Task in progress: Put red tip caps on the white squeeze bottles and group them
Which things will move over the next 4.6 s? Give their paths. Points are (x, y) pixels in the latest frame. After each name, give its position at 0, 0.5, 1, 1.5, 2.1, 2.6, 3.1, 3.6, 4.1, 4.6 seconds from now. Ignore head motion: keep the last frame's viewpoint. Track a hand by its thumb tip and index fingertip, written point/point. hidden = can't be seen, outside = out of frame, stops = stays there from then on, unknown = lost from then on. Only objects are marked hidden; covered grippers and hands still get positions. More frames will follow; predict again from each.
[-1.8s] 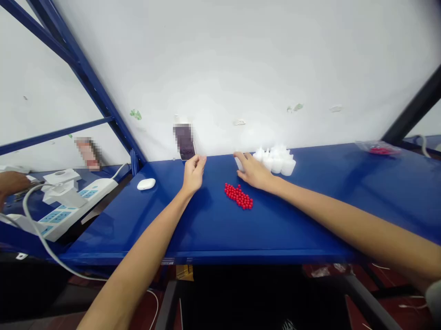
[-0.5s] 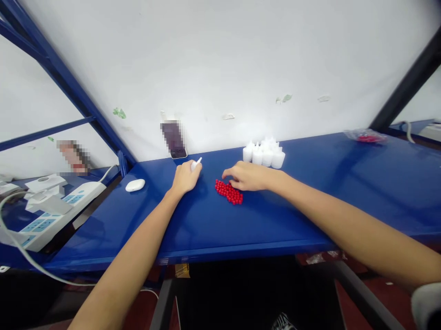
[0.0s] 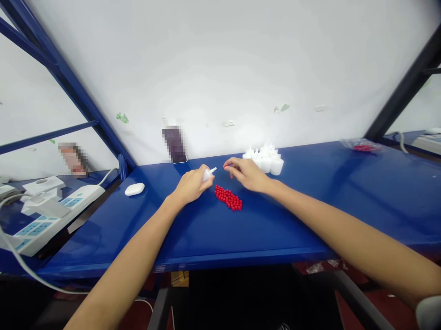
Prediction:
stack of white nozzle lids: (207, 174) (209, 178) (211, 176) (190, 167) (192, 168) (197, 166) (206, 170) (209, 174) stops
left hand: (212, 177)/(209, 175) (214, 183)/(210, 180) (219, 180)/(214, 176) (195, 167)/(195, 166) (200, 167)/(198, 163) (205, 167)/(204, 163) (214, 175)/(213, 167) (216, 178)/(213, 171) (217, 178)/(217, 175) (216, 181)/(214, 175)
right hand: (226, 167)/(223, 169) (219, 174)/(220, 177) (220, 169)/(227, 178) (211, 169)/(216, 174) (224, 179)/(217, 181) (227, 181)/(223, 183) (217, 170)/(218, 168) (216, 171)/(217, 172) (218, 172)/(218, 174) (217, 173)/(223, 181)

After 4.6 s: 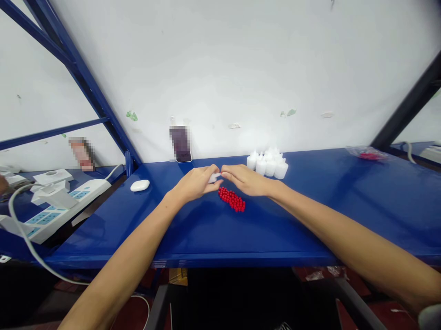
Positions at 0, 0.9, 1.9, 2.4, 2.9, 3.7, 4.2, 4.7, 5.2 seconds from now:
stack of white nozzle lids: (214, 177) (193, 167) (196, 165) (193, 163) (195, 162) (206, 171) (209, 176) (208, 174) (185, 167)
white nozzle lid with red tip: hidden (215, 159) (208, 169) stops
left hand: (220, 181)/(218, 175) (199, 169)/(195, 170) (204, 163)/(206, 164) (199, 156)/(200, 165) (205, 160)/(201, 163) (214, 173)/(210, 173) (216, 181)/(212, 176) (212, 177)/(208, 175) (190, 167)/(190, 169)
right hand: (222, 174)/(228, 181) (220, 157)/(226, 165) (235, 187)/(229, 189) unknown

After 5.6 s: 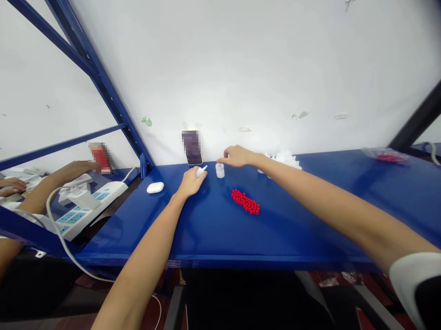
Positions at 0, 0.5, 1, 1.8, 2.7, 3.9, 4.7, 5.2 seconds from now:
stack of white nozzle lids: (200, 171) (208, 170) (217, 180) (224, 177) (212, 175) (220, 180) (224, 181) (227, 178)
left hand: (206, 171)/(204, 173) (213, 172)/(213, 170) (221, 182)/(218, 185) (230, 182)/(228, 178) (224, 176)/(216, 178) (229, 183)/(222, 184) (234, 183)/(226, 186) (236, 181)/(232, 179)
right hand: (218, 161)/(226, 161) (249, 193)/(244, 194) (247, 189)/(247, 191) (232, 174)/(237, 182) (258, 147)/(265, 143) (262, 200)/(254, 202) (261, 195)/(259, 197) (239, 176)/(238, 179)

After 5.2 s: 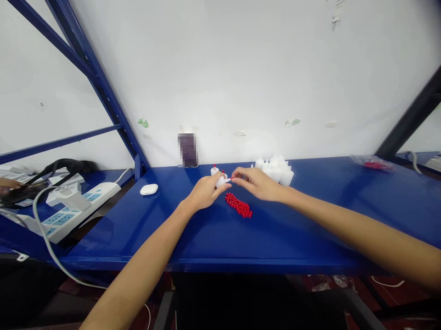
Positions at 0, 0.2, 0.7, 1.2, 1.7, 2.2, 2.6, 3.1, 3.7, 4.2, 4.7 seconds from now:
stack of white nozzle lids: (221, 182) (221, 179) (204, 175) (207, 179) (212, 181) (212, 180) (214, 180) (213, 175) hidden hidden hidden
stack of white nozzle lids: (251, 176) (251, 176) (251, 176) (251, 176) (251, 176) (251, 176) (249, 178) (221, 172) (218, 181) stops
left hand: (230, 185)/(226, 183) (231, 182)/(228, 180) (211, 177)/(211, 171) (213, 183)/(212, 177) (214, 184)/(217, 177) (217, 183)/(218, 179) (221, 184)/(220, 179) (222, 183)/(219, 165) (224, 185)/(224, 176) (225, 183)/(221, 186) (225, 182)/(218, 189)
right hand: (233, 180)/(232, 182) (231, 175)/(234, 183) (227, 160)/(233, 166) (221, 166)/(225, 168) (218, 165)/(220, 164) (238, 168)/(244, 162) (252, 182)/(243, 177) (222, 178)/(217, 168) (254, 198)/(248, 199) (251, 206)/(249, 209) (254, 207)/(254, 208)

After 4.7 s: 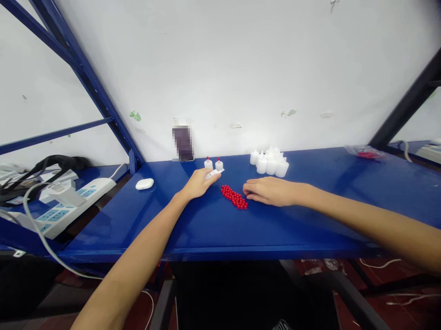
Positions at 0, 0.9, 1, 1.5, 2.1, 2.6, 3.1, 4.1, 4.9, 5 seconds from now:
stack of white nozzle lids: (212, 174) (217, 172) (217, 172) (198, 165) (201, 168) (206, 173) (208, 173) (198, 170) (200, 169) (201, 168)
white nozzle lid with red tip: hidden hidden hidden (227, 149) (218, 160) stops
left hand: (221, 175)/(213, 181) (223, 177)/(222, 169) (223, 176)/(222, 168) (207, 167)/(204, 162) (210, 171)/(208, 165) (215, 179)/(211, 170) (217, 176)/(209, 179) (208, 172)/(202, 175) (208, 169)/(208, 167) (210, 169)/(209, 167)
right hand: (249, 197)/(249, 199) (229, 167)/(231, 174) (228, 166)/(233, 175) (225, 147)/(230, 155) (220, 158)/(225, 159) (230, 185)/(221, 185) (224, 171)/(222, 172) (220, 167)/(226, 173) (227, 183)/(220, 188) (227, 183)/(219, 189)

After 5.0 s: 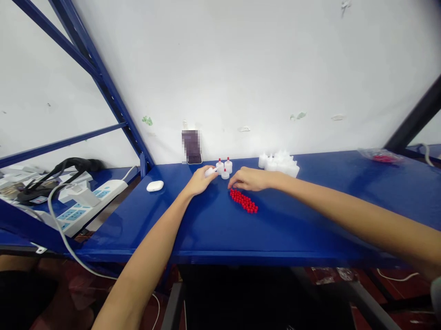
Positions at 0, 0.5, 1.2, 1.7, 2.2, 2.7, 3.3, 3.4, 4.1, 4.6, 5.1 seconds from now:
stack of white nozzle lids: (210, 171) (212, 172) (215, 170) (216, 170) (206, 168) (209, 169) (221, 178) (221, 177) (221, 173) (219, 169) (204, 169)
left hand: (218, 172)/(217, 170) (221, 172)/(217, 173) (219, 173)/(219, 169) (221, 172)/(220, 168) (211, 168)/(213, 165) (215, 174)/(212, 164) (226, 183)/(225, 175) (226, 184)/(225, 175) (228, 178)/(228, 174) (225, 172)/(226, 166) (212, 171)/(209, 164)
right hand: (236, 186)/(228, 192) (233, 182)/(229, 185) (226, 166)/(225, 170) (225, 167)/(227, 174) (232, 158)/(238, 164) (221, 166)/(229, 171) (240, 190)/(232, 195) (240, 190)/(233, 193) (233, 171)/(233, 171) (228, 167)/(228, 167) (230, 155)/(225, 156)

